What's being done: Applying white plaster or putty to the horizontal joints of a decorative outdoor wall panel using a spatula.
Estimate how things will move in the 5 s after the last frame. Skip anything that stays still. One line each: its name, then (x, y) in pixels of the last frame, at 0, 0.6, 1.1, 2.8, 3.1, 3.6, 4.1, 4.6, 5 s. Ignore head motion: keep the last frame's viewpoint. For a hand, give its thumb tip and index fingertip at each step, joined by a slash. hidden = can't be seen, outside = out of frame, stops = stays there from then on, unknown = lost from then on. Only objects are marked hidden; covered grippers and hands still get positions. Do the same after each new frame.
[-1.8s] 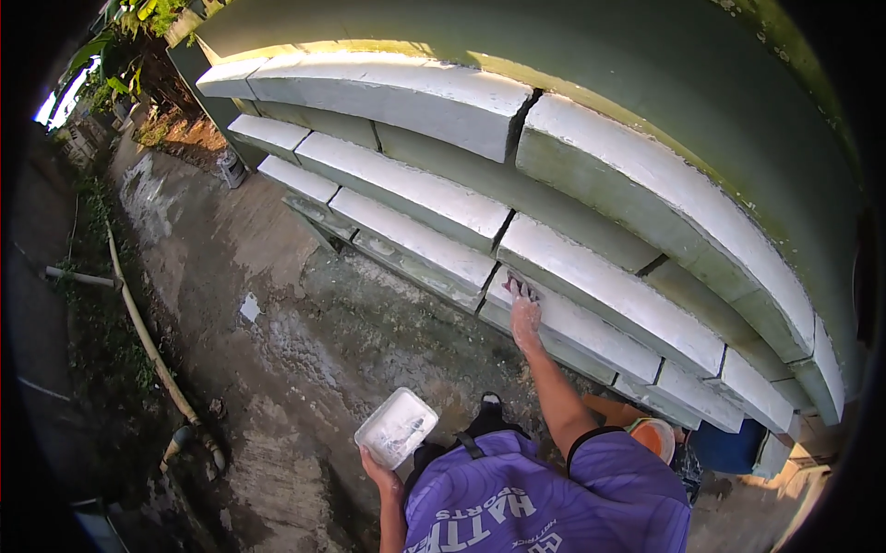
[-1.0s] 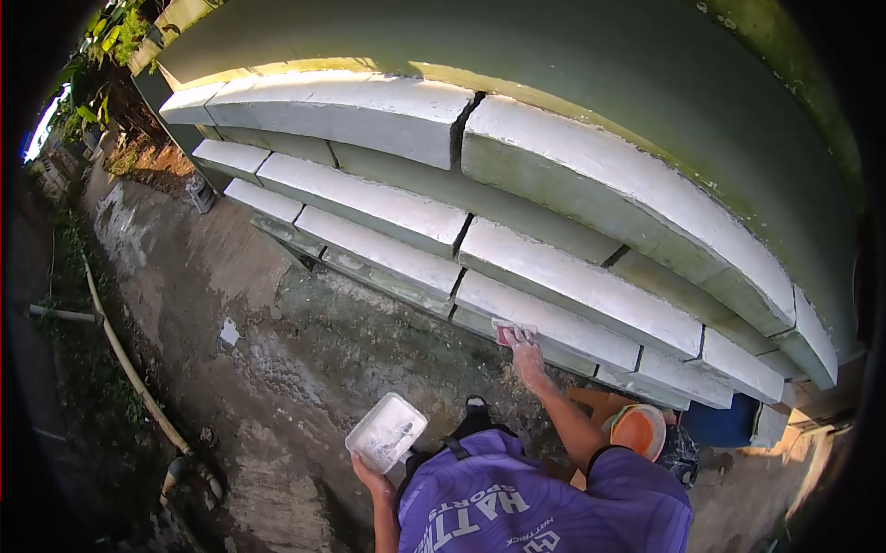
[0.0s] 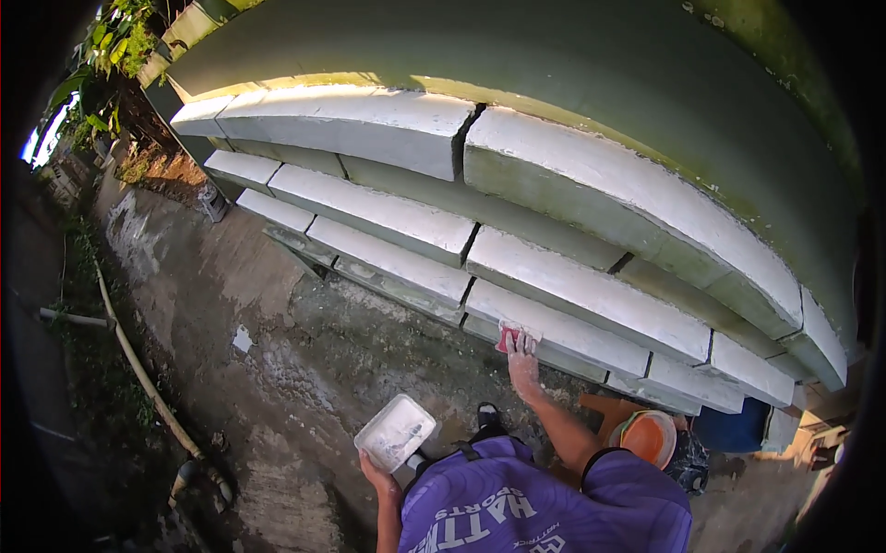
white rectangular plastic tray: (395, 433) (399, 433) (397, 436) (420, 427) (424, 424) (454, 396) (481, 391) stops
red plastic putty spatula: (516, 337) (483, 341) (485, 321) (553, 362) (580, 356) (566, 362) (495, 383) (485, 388) (489, 368)
left hand: (358, 452)/(366, 440) (362, 456)/(367, 446) (361, 460)/(367, 449) (380, 441)/(388, 431) (384, 438)/(393, 427) (409, 407)/(419, 398) (440, 392)/(440, 379) (435, 382)/(432, 374) (437, 384)/(436, 378)
right hand: (513, 353)/(510, 333) (487, 350)/(479, 330) (483, 335)/(479, 316) (560, 373)/(558, 354) (576, 376)/(572, 356) (574, 378)/(575, 365) (521, 377)/(506, 368) (509, 388)/(493, 375) (507, 371)/(498, 351)

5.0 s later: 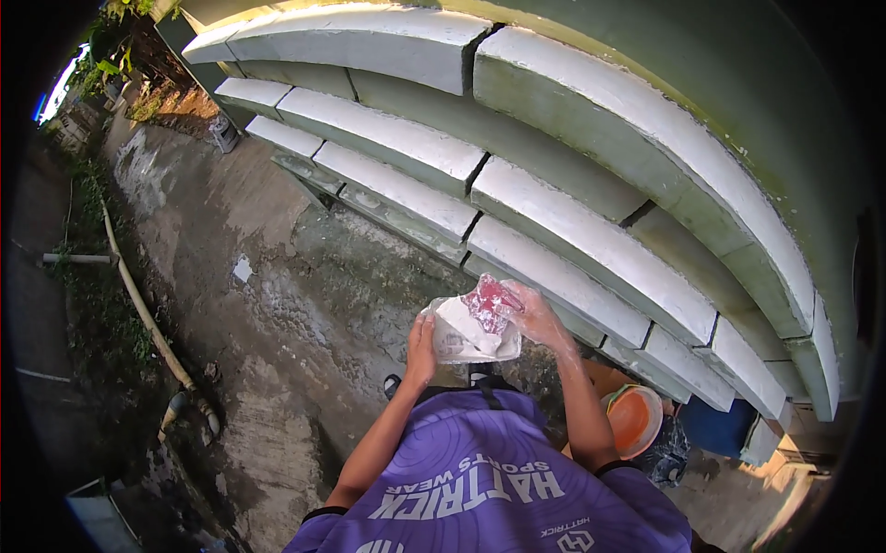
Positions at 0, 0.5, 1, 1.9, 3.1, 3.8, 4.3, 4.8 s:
white rectangular plastic tray: (471, 332) (445, 329) (427, 335) (428, 345) (439, 351) stops
red plastic putty spatula: (483, 307) (547, 306) (608, 307) (596, 308) (560, 298) (544, 306) (533, 311) (542, 321)
left hand: (428, 318)/(429, 313) (396, 330)/(408, 323) (383, 335)/(392, 327) (384, 346)/(392, 338) (394, 348)/(407, 340) stops
right hand: (502, 313)/(495, 290) (551, 325)/(554, 312) (608, 309)/(609, 300) (593, 326)/(593, 302) (559, 311)/(558, 290) (549, 317)/(546, 298) (540, 325)/(537, 304) (550, 338)/(550, 315)

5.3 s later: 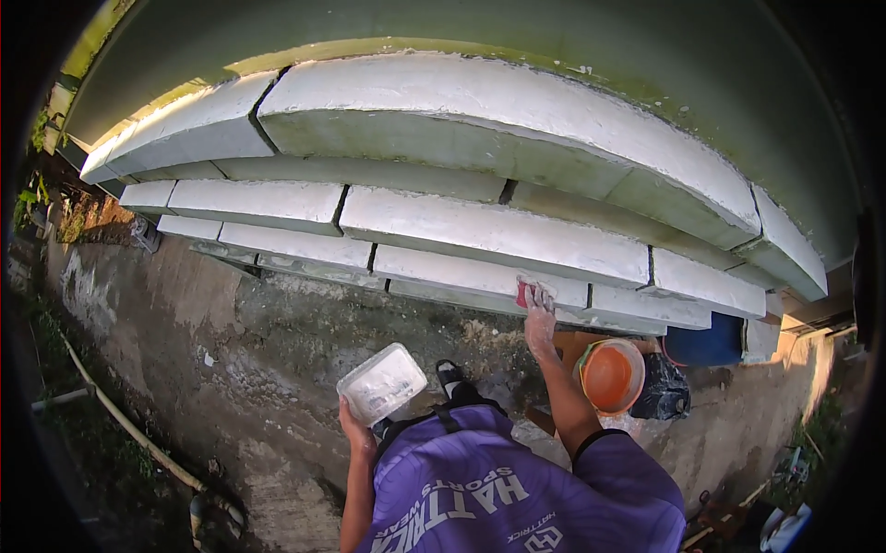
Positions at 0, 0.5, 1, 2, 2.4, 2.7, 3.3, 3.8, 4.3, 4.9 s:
white rectangular plastic tray: (382, 384) (388, 381) (391, 375) (392, 367) (385, 376) (384, 379) (384, 374) (390, 378) (367, 391) (368, 394)
red plastic putty spatula: (532, 293) (537, 287) (488, 308) (393, 367) (383, 365) (375, 356) (379, 376) (389, 332) (517, 303) (480, 277)
left hand: (339, 398)/(352, 386) (345, 393)/(357, 380) (344, 388)/(356, 377) (348, 366)/(351, 358) (341, 372)/(345, 363) (337, 379)/(342, 372) (335, 377)/(342, 368) (341, 384)/(349, 375) (325, 406)/(338, 394) (326, 412)/(337, 400)
right hand: (533, 308)/(530, 288) (539, 299)/(531, 280) (502, 321)/(501, 304) (420, 363)/(397, 350) (397, 365)/(381, 351) (390, 361)/(379, 341) (395, 370)/(379, 355) (399, 337)/(393, 320) (514, 313)/(518, 301) (481, 291)/(476, 273)

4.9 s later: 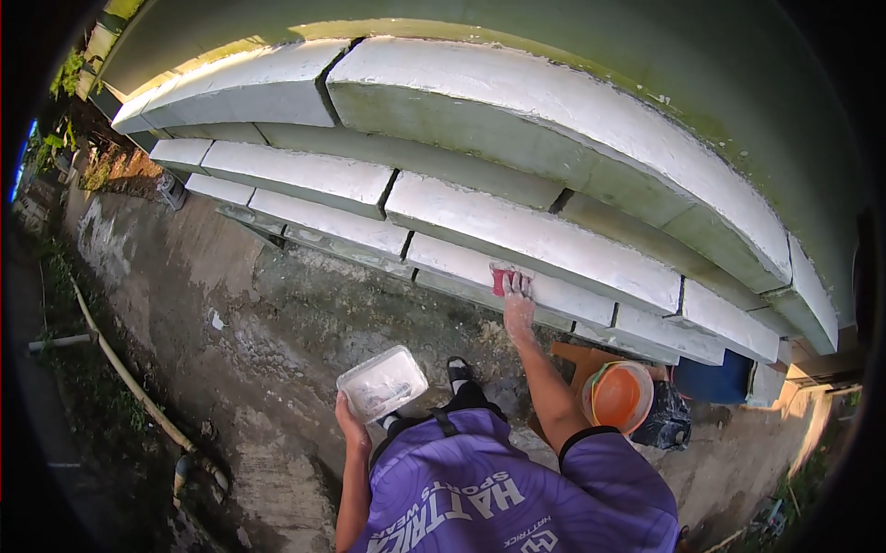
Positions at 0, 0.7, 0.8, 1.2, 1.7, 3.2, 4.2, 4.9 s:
red plastic putty spatula: (509, 281) (505, 298) (526, 285) (497, 290) (491, 270) (526, 285) (555, 295) (515, 291)
right hand: (508, 295)/(506, 277) (514, 306)/(513, 293) (525, 302)/(525, 294) (505, 306)/(502, 291) (496, 290)/(490, 274) (522, 298)/(523, 283) (549, 315)/(545, 293) (513, 310)/(512, 289)

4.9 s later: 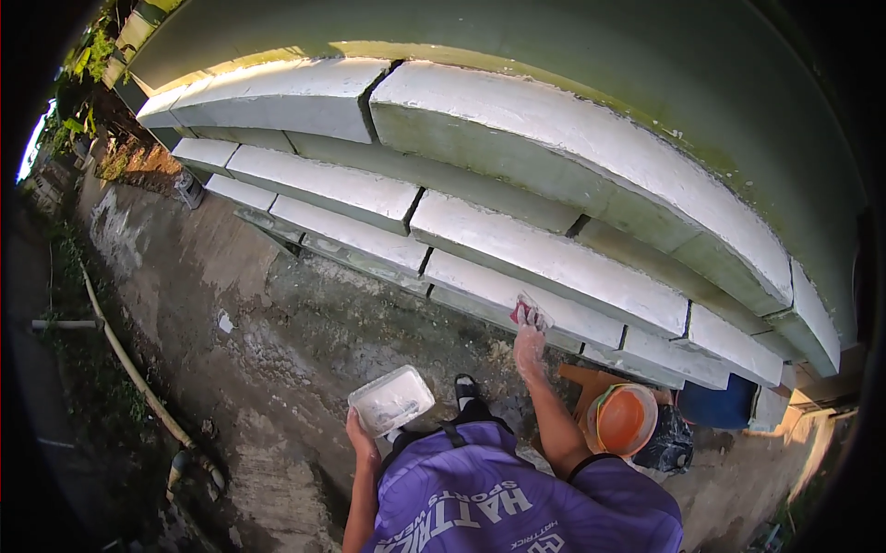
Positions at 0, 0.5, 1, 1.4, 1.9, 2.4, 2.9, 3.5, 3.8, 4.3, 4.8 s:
white rectangular plastic tray: (390, 400) (388, 398) (394, 395) (399, 394) (427, 389) (434, 410) (436, 427) (478, 419) (482, 415) (508, 396) (513, 401)
red plastic putty spatula: (527, 311) (576, 325) (585, 321) (554, 344) (560, 347) (563, 382) (589, 361) (585, 341) (591, 327) (554, 383) (527, 410)
left hand: (348, 410)/(359, 400) (347, 408)/(358, 398) (351, 404)/(362, 395) (356, 403)/(368, 393) (386, 397)/(398, 387) (391, 415)/(403, 405) (393, 435)/(406, 424) (438, 435)/(448, 422) (443, 432)/(449, 418) (469, 410)/(464, 393) (472, 406)/(465, 389)
right hand: (524, 329)/(524, 308) (569, 340)/(570, 316) (580, 339)/(577, 316) (567, 360)/(558, 340) (567, 361)/(558, 340) (568, 399)/(564, 383) (592, 376)/(585, 357) (593, 355)/(583, 338) (594, 343)/(585, 323) (572, 377)/(562, 366) (548, 403)/(530, 399)

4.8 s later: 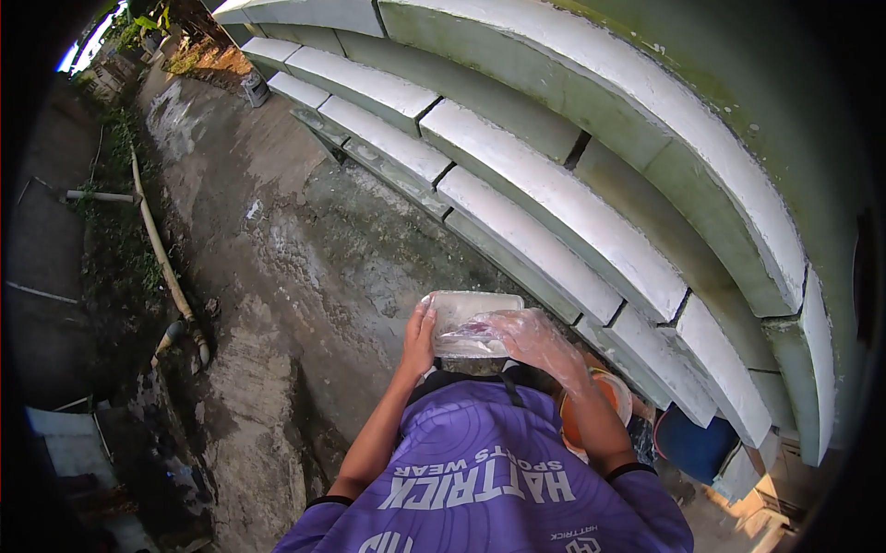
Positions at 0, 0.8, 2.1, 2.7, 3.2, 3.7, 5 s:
white rectangular plastic tray: (473, 325) (481, 327) (436, 337) (440, 342) (443, 342) (444, 342) (474, 323)
red plastic putty spatula: (478, 330) (487, 314) (571, 309) (582, 318) (563, 304) (554, 291) (519, 300)
left hand: (430, 312)/(432, 297) (442, 305)/(441, 301) (391, 333)/(402, 327) (395, 337)/(408, 331) (397, 336)/(408, 331) (401, 339)/(411, 333) (429, 322)/(432, 312)
right hand: (502, 333)/(485, 320) (500, 319)/(488, 298) (567, 322)/(573, 301) (585, 331)/(579, 309) (563, 318)/(560, 296) (553, 307)/(549, 283) (532, 307)/(524, 280)

